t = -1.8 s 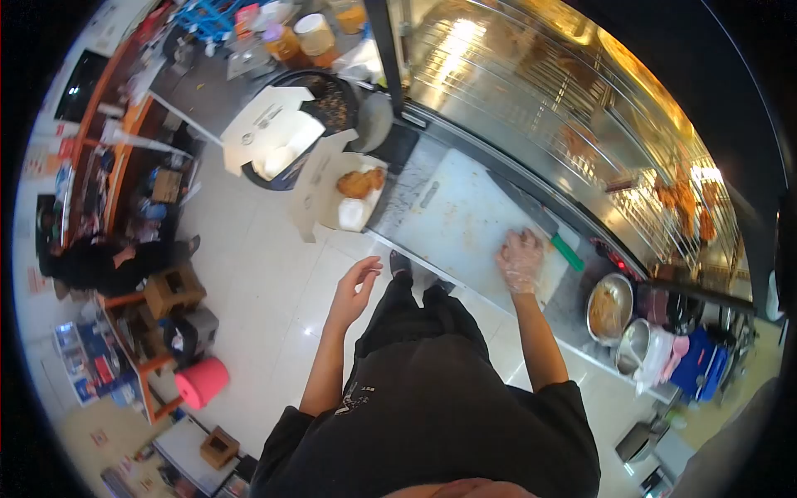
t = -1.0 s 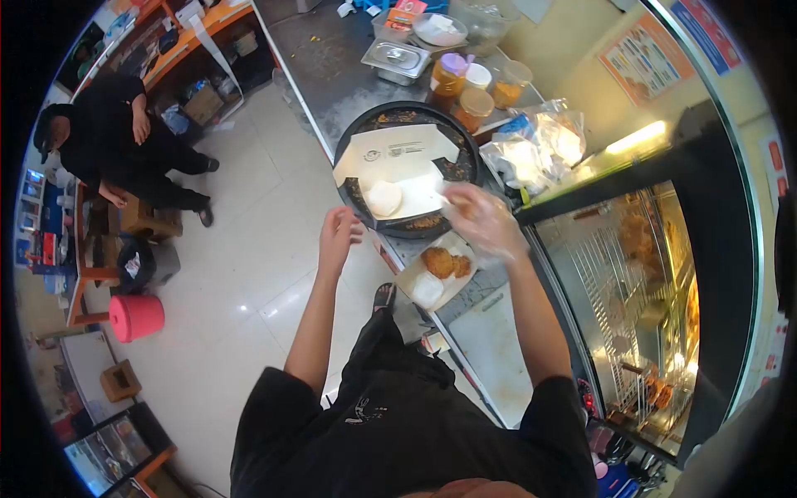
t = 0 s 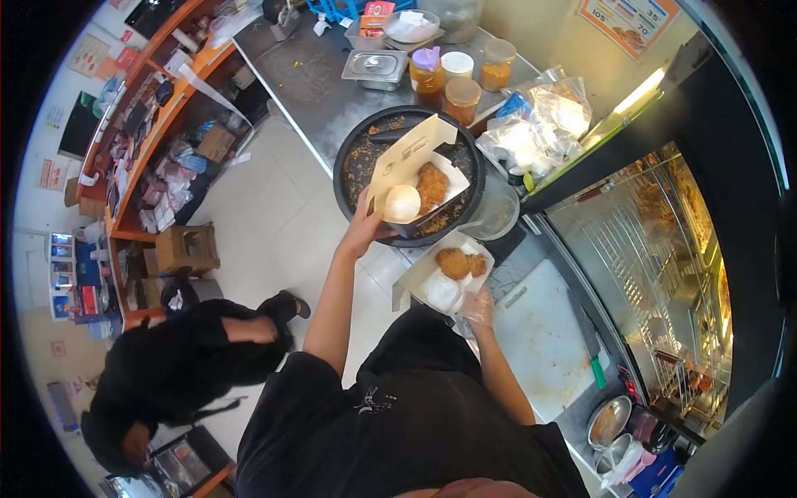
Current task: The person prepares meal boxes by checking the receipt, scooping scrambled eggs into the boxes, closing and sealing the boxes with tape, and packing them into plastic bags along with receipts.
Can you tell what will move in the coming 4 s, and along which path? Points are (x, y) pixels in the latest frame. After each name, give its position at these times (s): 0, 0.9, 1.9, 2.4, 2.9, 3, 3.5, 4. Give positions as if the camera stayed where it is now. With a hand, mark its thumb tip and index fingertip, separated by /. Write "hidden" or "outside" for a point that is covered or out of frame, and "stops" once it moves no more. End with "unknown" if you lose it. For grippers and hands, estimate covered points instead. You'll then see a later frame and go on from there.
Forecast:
fried chicken piece: (431, 187) (308, 102) (317, 81) stops
orange cardboard meal box: (417, 187) (293, 103) (296, 70) stops
orange cardboard meal box: (448, 274) (471, 294) (319, 102) (333, 102) stops
left hand: (385, 210)/(377, 189) (277, 127)/(277, 120) (284, 179)/(295, 180) (394, 201)/(425, 212) (539, 246)/(551, 278) (558, 258)/(556, 282) (534, 241)/(534, 238) (474, 247)/(494, 250)
right hand: (465, 291)/(470, 279) (486, 300)/(492, 293) (322, 115)/(338, 119) (432, 195)/(466, 194) (478, 282)/(503, 276) (491, 296)/(512, 284) unknown

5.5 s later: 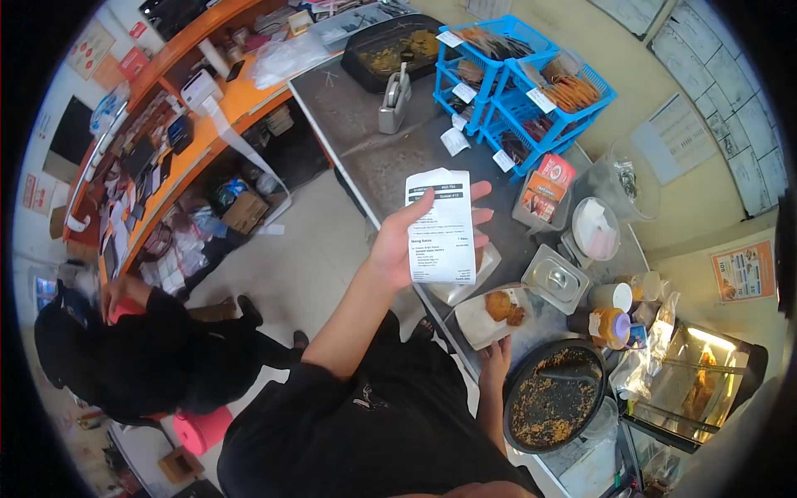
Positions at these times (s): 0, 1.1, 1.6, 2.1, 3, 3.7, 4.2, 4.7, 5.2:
orange cardboard meal box: (493, 315) (483, 299) (483, 299) (483, 299) (483, 299) (483, 299) (483, 299) (483, 299) (475, 282)
printed order receipt: (440, 227) (410, 58) (443, 80) (450, 132) (341, 161) (401, 171) (389, 162) (323, 127) (373, 103)
clear packets of green garnish: hidden (631, 183) (625, 174) (643, 201) (474, 234) (472, 295) (594, 238) hidden hidden
left hand: (429, 188)/(469, 178) (406, 72)/(433, 79) (412, 85)/(436, 89) (420, 113)/(444, 113) (324, 151)/(353, 141) (379, 149)/(409, 146) (366, 147)/(392, 141) (328, 126)/(362, 118) (370, 103)/(402, 108)
right hand: (494, 341)/(506, 329) (627, 172)/(630, 170) (628, 168)/(631, 169) (650, 192)/(643, 190) (492, 218)/(492, 216) (490, 306)/(485, 302) (613, 238)/(610, 234) (596, 290)/(590, 293) (478, 300)/(483, 294)

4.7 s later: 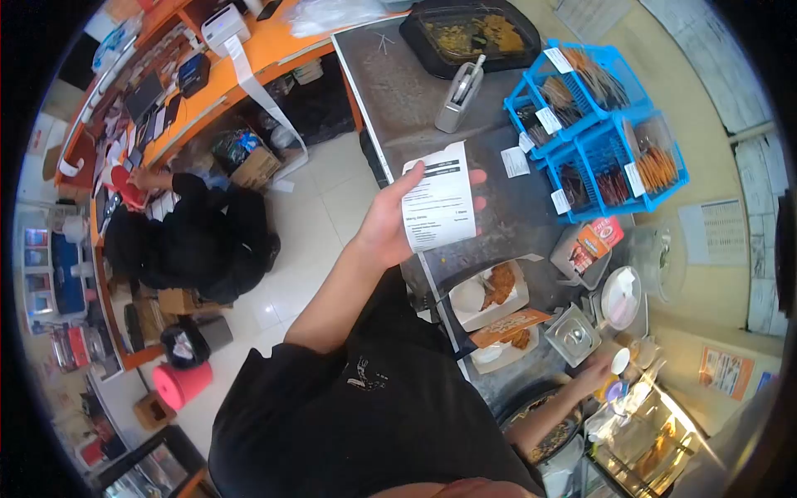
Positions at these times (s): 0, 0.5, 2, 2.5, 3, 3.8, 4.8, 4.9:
orange cardboard meal box: (504, 340) (502, 322) (497, 233) stops
printed order receipt: (437, 198) (483, 178) (440, 18) (438, 14) (432, 19) (434, 14) (446, 22) (446, 24)
clear packets of brown sauce: (650, 134) (650, 134) (656, 132) (655, 124) (652, 114) (646, 114) (546, 149) (511, 144)
left hand: (418, 160)/(462, 158) (474, 135)/(507, 150) outside/(463, 5) outside/(466, 2) outside/(452, 4) outside/(460, 0) outside/(473, 9) (444, 2)/(473, 10)
right hand: (605, 356)/(598, 355) (500, 341)/(504, 333) (654, 139)/(662, 147) (672, 137)/(677, 127) (636, 134)/(637, 131) (640, 135)/(643, 124) (570, 138)/(579, 148) (533, 138)/(541, 144)

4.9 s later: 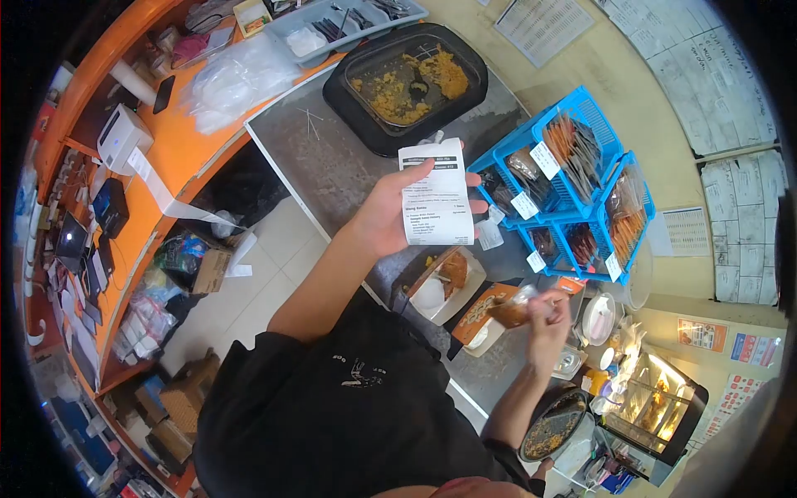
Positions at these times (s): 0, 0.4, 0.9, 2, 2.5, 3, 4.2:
printed order receipt: (436, 193) (440, 210) (428, 200) (381, 197) (393, 199) (435, 218) (358, 191)
clear packets of brown sauce: (513, 308) (474, 331) (456, 318) (445, 296) (467, 331) (507, 358) hidden
left hand: (430, 158)/(462, 149) (438, 175)/(468, 170) (427, 168)/(454, 171) (377, 166)/(405, 159) (389, 165)/(418, 162) (451, 191)/(468, 186) (377, 174)/(388, 162)
right hand: (534, 301)/(540, 301) (482, 327)/(486, 329) (471, 320)/(464, 323) (456, 300)/(457, 308) (478, 336)/(477, 349) (511, 360)/(507, 363) (500, 278)/(495, 271)

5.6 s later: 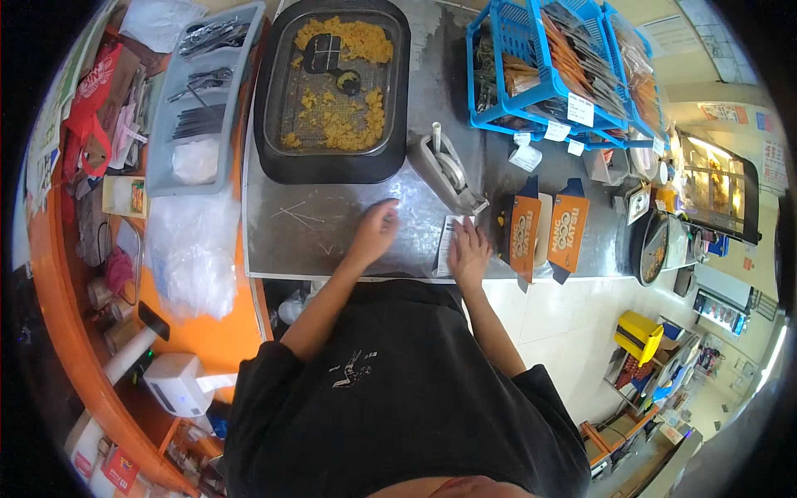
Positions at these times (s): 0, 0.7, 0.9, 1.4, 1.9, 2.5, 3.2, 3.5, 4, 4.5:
black mesh food cover: (331, 90) (331, 90) (331, 90) (326, 89) outside outside outside stops
small black scoop: (347, 82) (347, 82) (347, 82) (347, 82) (347, 82) (325, 68) (357, 106) (339, 129) (285, 124) (299, 124)
portion of scrambled eggs: hidden hidden hidden hidden hidden hidden hidden (314, 137) (275, 139) (285, 132)
left hand: (396, 220)/(397, 201) (477, 223)/(493, 205) (372, 192)/(375, 177) (239, 139)/(248, 138) outside unknown
right hand: (454, 244)/(458, 223) (445, 240)/(460, 220) (439, 248)/(454, 226) (384, 128)/(406, 108) outside (319, 68)/(325, 62) (362, 114)/(356, 107) (333, 130)/(340, 127) (283, 133)/(288, 130) (311, 114)/(314, 112)

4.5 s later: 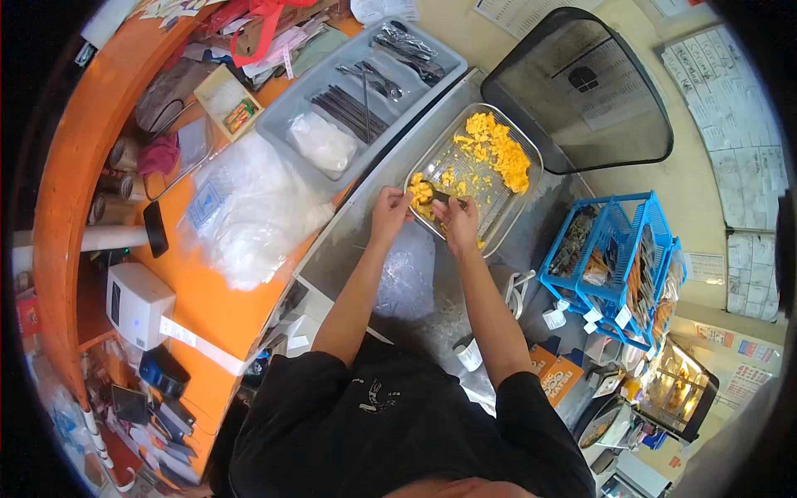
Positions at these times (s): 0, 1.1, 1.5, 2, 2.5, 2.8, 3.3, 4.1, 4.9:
small black scoop: (430, 192) (430, 197) (430, 196) (497, 228) (545, 379) (544, 374) (541, 364) (536, 372) (479, 179)
portion of scrambled eggs: (420, 192) (420, 198) (426, 193) (494, 226) (551, 381) (549, 375) (534, 361) (534, 361) hidden
left hand: (410, 193)/(404, 195) (414, 197)/(404, 194) (416, 188)/(408, 193) (387, 216)/(390, 213) (423, 242)/(423, 237) (424, 245)/(423, 240) (431, 248)/(428, 242) (421, 230)/(419, 221) (425, 218)/(420, 220)
right hand: (452, 197)/(454, 197) (450, 204)/(453, 203) (458, 206)/(458, 205) (529, 255)/(528, 254) (560, 413)/(560, 413) (556, 402)/(554, 402) (541, 385)/(544, 384) (541, 398)/(539, 399) (488, 202)/(492, 201)

